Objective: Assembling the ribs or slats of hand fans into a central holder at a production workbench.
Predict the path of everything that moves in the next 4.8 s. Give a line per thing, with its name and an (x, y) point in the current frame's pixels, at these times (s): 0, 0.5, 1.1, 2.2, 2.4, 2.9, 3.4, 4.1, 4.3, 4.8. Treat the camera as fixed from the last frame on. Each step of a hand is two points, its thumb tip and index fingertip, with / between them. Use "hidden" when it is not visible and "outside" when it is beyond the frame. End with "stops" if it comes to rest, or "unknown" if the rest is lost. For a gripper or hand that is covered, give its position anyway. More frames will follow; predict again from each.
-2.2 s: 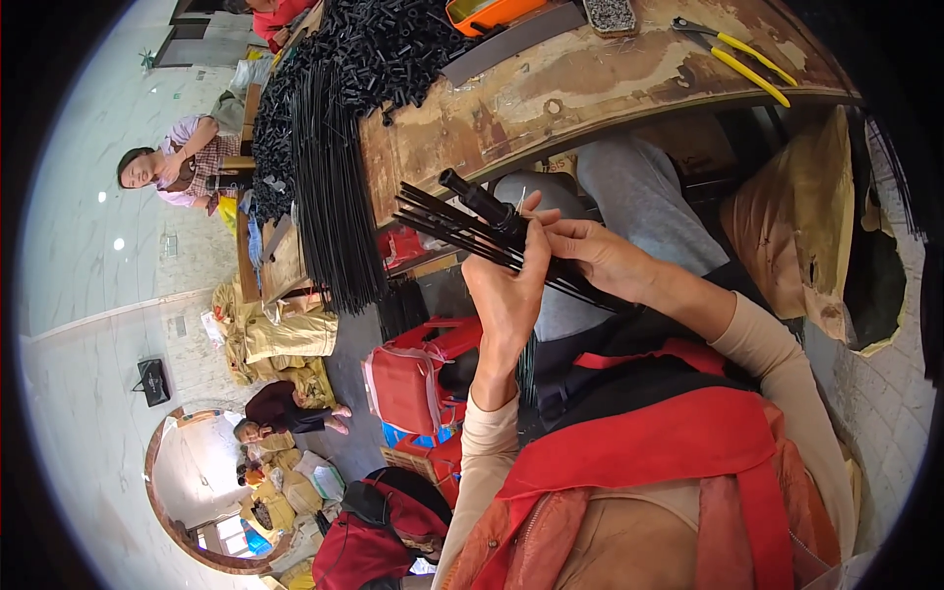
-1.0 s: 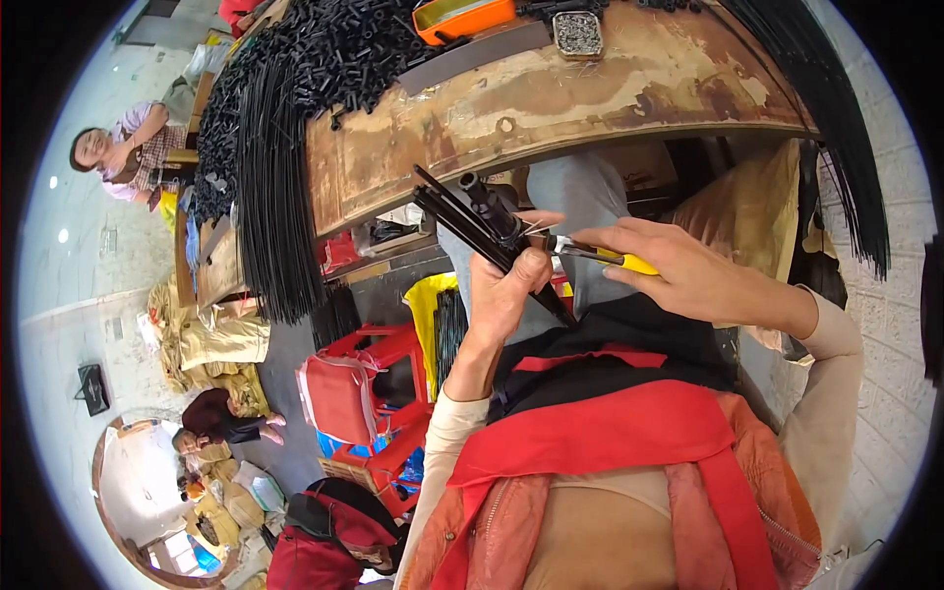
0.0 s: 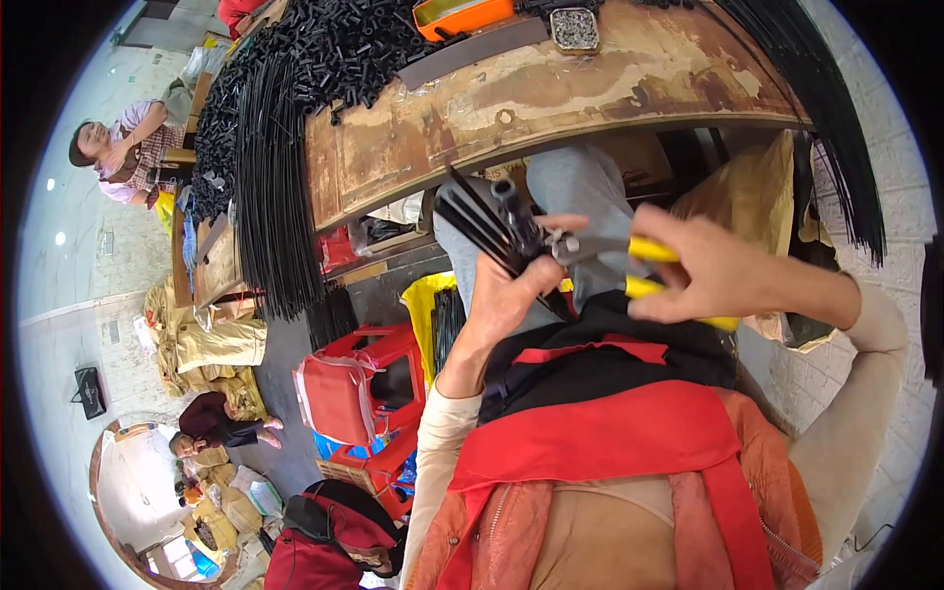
bundle of black ribs with tubular holder: (509, 243) (501, 234) (496, 241) (496, 227) (502, 230) (504, 233) (495, 227) (508, 240) (500, 230) (488, 241)
yellow-handled cutting pliers: (634, 265) (612, 226) (591, 269) (613, 231) (610, 210) (614, 216) (597, 213) (621, 276) (596, 215) (583, 251)
left hand: (566, 268)/(571, 220) (557, 245)/(566, 205) (539, 257)/(541, 240) (539, 234)/(538, 214) (545, 237)/(545, 235) (551, 239)/(547, 251) (549, 234)/(543, 223) (559, 255)/(568, 218) (551, 232)/(563, 200) (538, 251)/(548, 222)
right hand: (655, 301)/(648, 256) (649, 254)/(637, 209) (607, 278)/(623, 291) (637, 248)/(600, 200) (647, 213)/(595, 164) (653, 221)/(602, 172) (642, 239)/(620, 179) (658, 312)/(637, 270) (657, 242)/(635, 195) (604, 275)/(610, 269)

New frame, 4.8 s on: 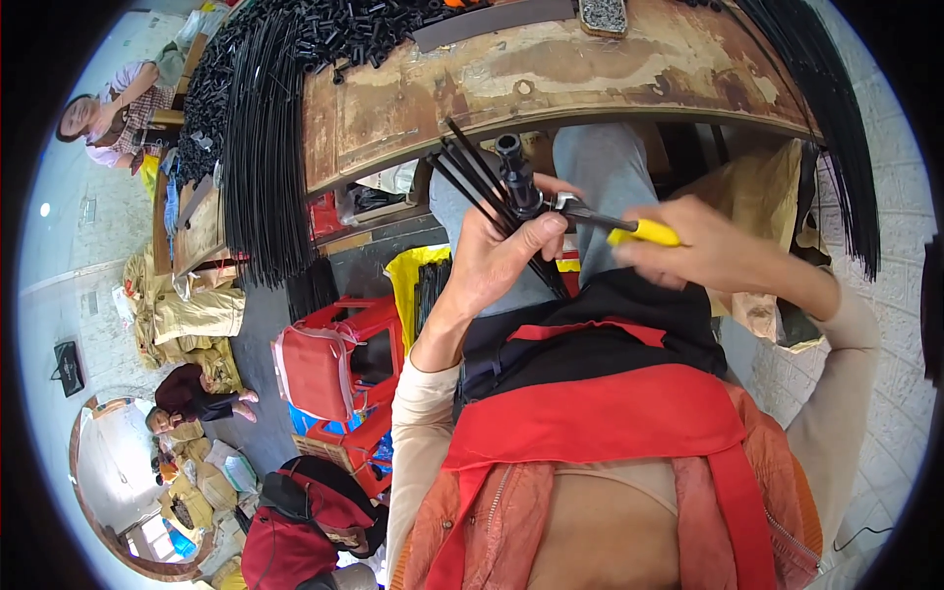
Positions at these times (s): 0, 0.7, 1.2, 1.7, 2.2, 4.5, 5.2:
bundle of black ribs with tubular holder: (510, 206) (512, 212) (498, 148) (500, 164) (505, 204) (506, 213) (514, 203)
yellow-handled cutting pliers: (617, 226) (619, 232) (601, 31) outside (612, 106) (596, 169) (614, 233)
left hand: (564, 222)/(573, 195) (564, 238)/(552, 221) (523, 145)/(534, 127) (534, 156)/(544, 135) (504, 194)/(537, 143) (517, 216)/(556, 159) (503, 198)/(565, 195)
right hand: (624, 254)/(629, 249) (623, 248)/(652, 300) (625, 55)/(619, 37) (622, 10)/(619, 3) (593, 132)/(577, 136) (561, 205)/(555, 202) (639, 257)/(628, 234)

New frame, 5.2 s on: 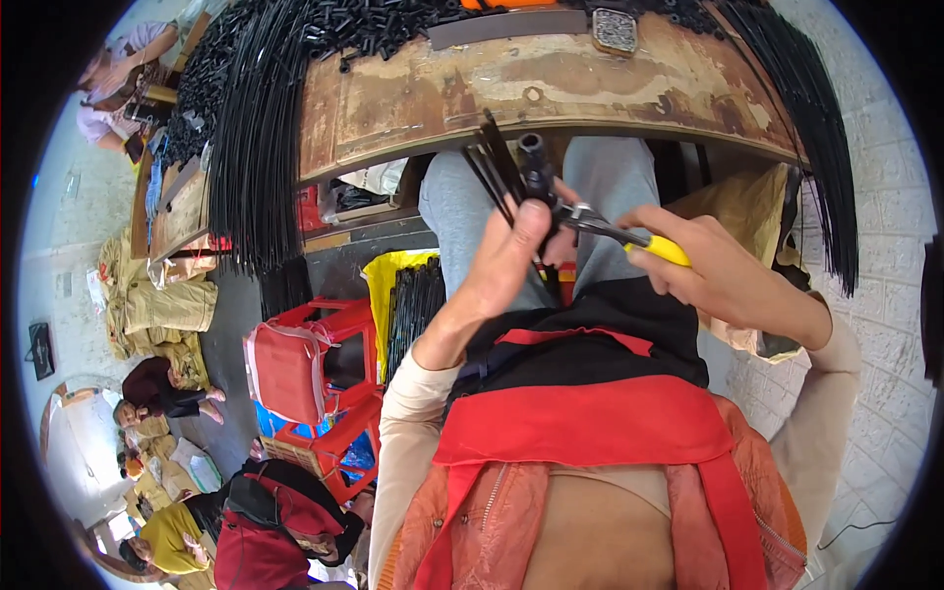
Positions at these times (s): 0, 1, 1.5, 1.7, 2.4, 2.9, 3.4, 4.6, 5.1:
bundle of black ribs with tubular holder: (525, 204) (528, 196) (383, 203) (545, 211) (561, 239) (551, 238) (584, 231) (584, 158) (602, 190)
yellow-handled cutting pliers: (625, 236) (641, 217) (698, 85) stops
left hand: (520, 195)/(571, 200) (545, 191)/(579, 194) (242, 217)/(290, 182) (370, 190)/(396, 181) (541, 234)/(544, 201) (553, 231)/(539, 213) (579, 220)/(570, 208) (579, 136)/(577, 127) (622, 178)/(600, 170)
right hand: (639, 263)/(628, 241) (646, 246)/(636, 219) (610, 268)/(601, 257) (656, 265)/(645, 228) (561, 250)/(551, 213) (560, 257)/(568, 225) (597, 236)/(607, 200) (654, 25)/(645, 14) (667, 75)/(656, 62)

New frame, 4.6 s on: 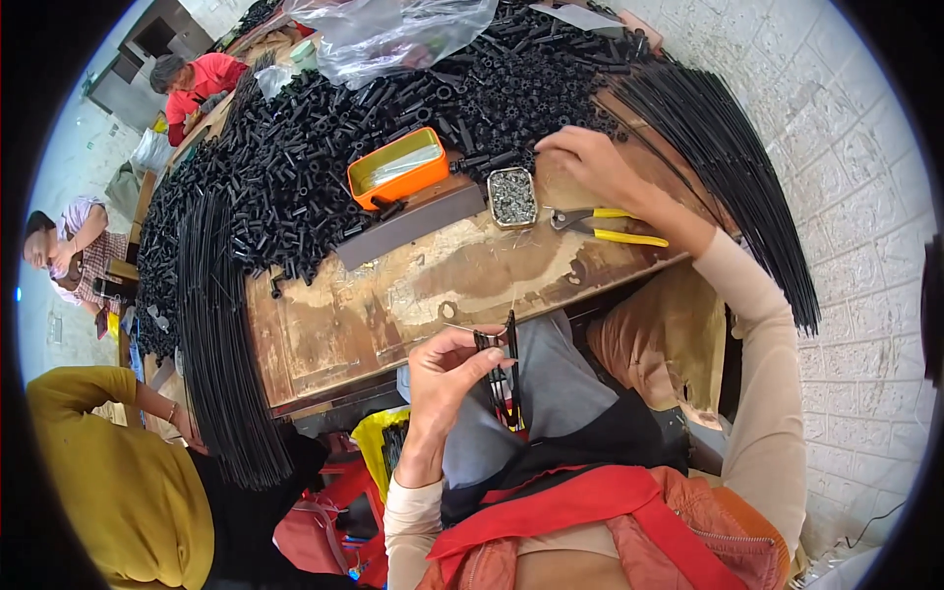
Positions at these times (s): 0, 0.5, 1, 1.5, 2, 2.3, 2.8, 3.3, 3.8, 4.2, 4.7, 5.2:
bundle of black ribs with tubular holder: (503, 378) (524, 405) (543, 460) (538, 468) (547, 467) (565, 469) (541, 472) (479, 451) (470, 439) (462, 422) (452, 399) (480, 469)
yellow-handled cutting pliers: (602, 224) (602, 224) (602, 224) (602, 224) (602, 224) (602, 224) (602, 224) (602, 224) (602, 224) (602, 224) (600, 223) (608, 314)
round black plastic cap: hidden (547, 264) (567, 419) (565, 432) (568, 423) (600, 429) (551, 417) (439, 423) (417, 394) (405, 384) (408, 352) (437, 429)
left hand: (495, 355)/(490, 346) (541, 388)/(519, 386) (562, 447)/(570, 409) (554, 450)/(560, 416) (565, 437)/(564, 420) (576, 440)/(585, 427) (549, 439)/(538, 427) (467, 449)/(415, 412) (434, 415)/(412, 383) (418, 400)/(404, 351) (431, 363)/(393, 313) (471, 438)/(468, 398)
right hand: (549, 165)/(538, 153) (565, 264)/(552, 248) (592, 425)/(572, 409) (586, 434)/(574, 421) (583, 436)/(584, 425) (606, 451)/(621, 432) (565, 443)/(572, 434) (486, 447)/(483, 435) (462, 427)/(465, 421) (471, 412)/(472, 404) (625, 232)/(627, 200) (600, 318)/(584, 312)

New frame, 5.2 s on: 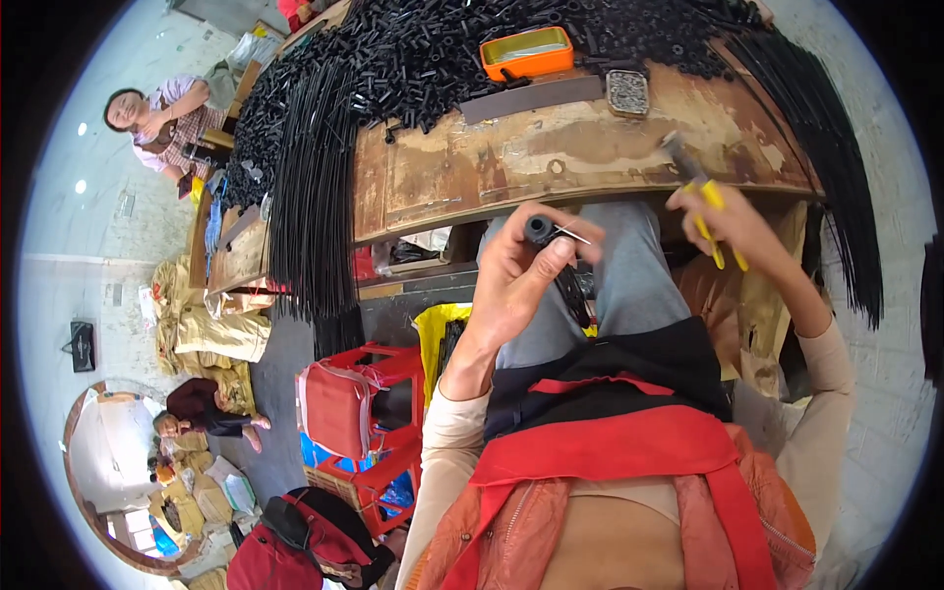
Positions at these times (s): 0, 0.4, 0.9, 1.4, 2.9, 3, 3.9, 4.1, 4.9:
bundle of black ribs with tubular holder: (568, 283) (576, 329) (576, 343) (596, 328) (581, 320) (580, 322) (568, 317) (571, 312) (570, 252)
yellow-handled cutting pliers: (704, 196) (638, 268) (650, 311) (685, 283) (654, 328) (651, 326) (628, 310) (627, 307) (627, 78)
round black plastic cap: (538, 229) (558, 276) (564, 300) (585, 276) (572, 282) (571, 284) (554, 280) (551, 282) (566, 212)
left hand: (570, 242)/(574, 207) (586, 289)/(591, 236) (598, 319)/(610, 269) (621, 305)/(629, 252) (593, 307)/(609, 255) (594, 307)/(610, 259) (585, 306)/(572, 293) (575, 293)/(583, 267) (564, 216)/(582, 226)
right hand: (696, 198)/(682, 197) (674, 261)/(624, 218) (677, 291)/(645, 260) (697, 305)/(691, 253) (677, 387)/(645, 361) (673, 376)/(647, 341) (636, 321)/(656, 339) (635, 331)/(655, 340) (639, 95)/(643, 86)

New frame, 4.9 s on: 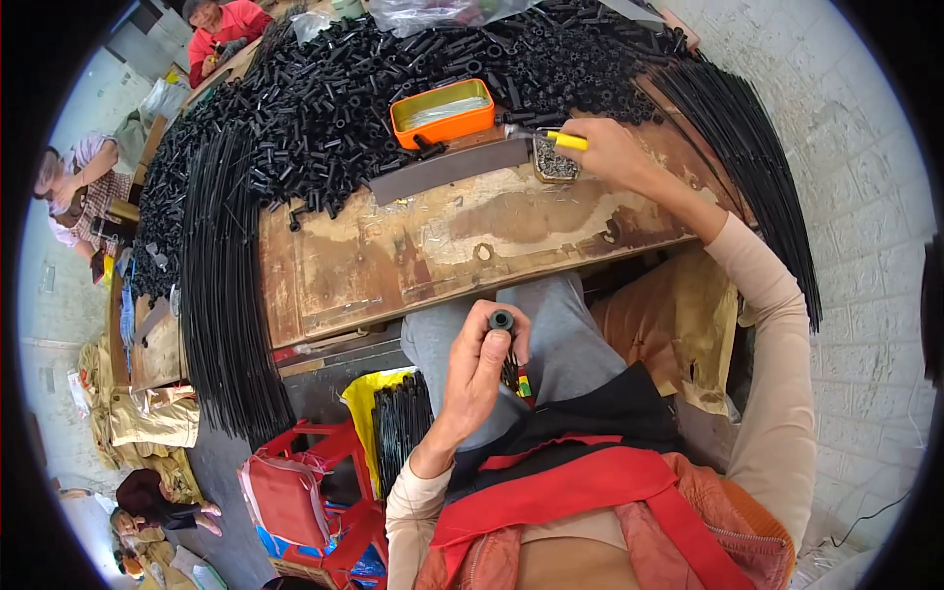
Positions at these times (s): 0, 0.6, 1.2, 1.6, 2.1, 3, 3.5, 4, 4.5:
bundle of black ribs with tubular holder: (512, 364) (524, 455) (532, 444) (543, 437) (504, 423) (507, 433) (530, 440) (547, 453) (306, 489)
yellow-handled cutting pliers: (550, 137) (573, 103) (635, 326) (631, 334) (531, 312) (585, 398) (622, 406) (638, 397) (677, 179)
round black plastic cap: (501, 320) (506, 408) (526, 388) (538, 385) (470, 364) (488, 376) (536, 388) (551, 400) hidden
left hand: (502, 330)/(519, 329) (509, 428)/(527, 405) (525, 411)/(551, 346) (540, 408)/(561, 341) (449, 392)/(491, 309) (482, 399)/(520, 366) (529, 408)/(557, 385) (547, 422)/(570, 392) unknown
right hand: (560, 152)/(563, 140) (547, 131)/(548, 140) (569, 385)/(564, 368) (575, 378)/(570, 366) (540, 366)/(545, 337) (590, 421)/(602, 429) (634, 427)/(631, 406) (655, 421)/(640, 389) (680, 191)/(677, 168)

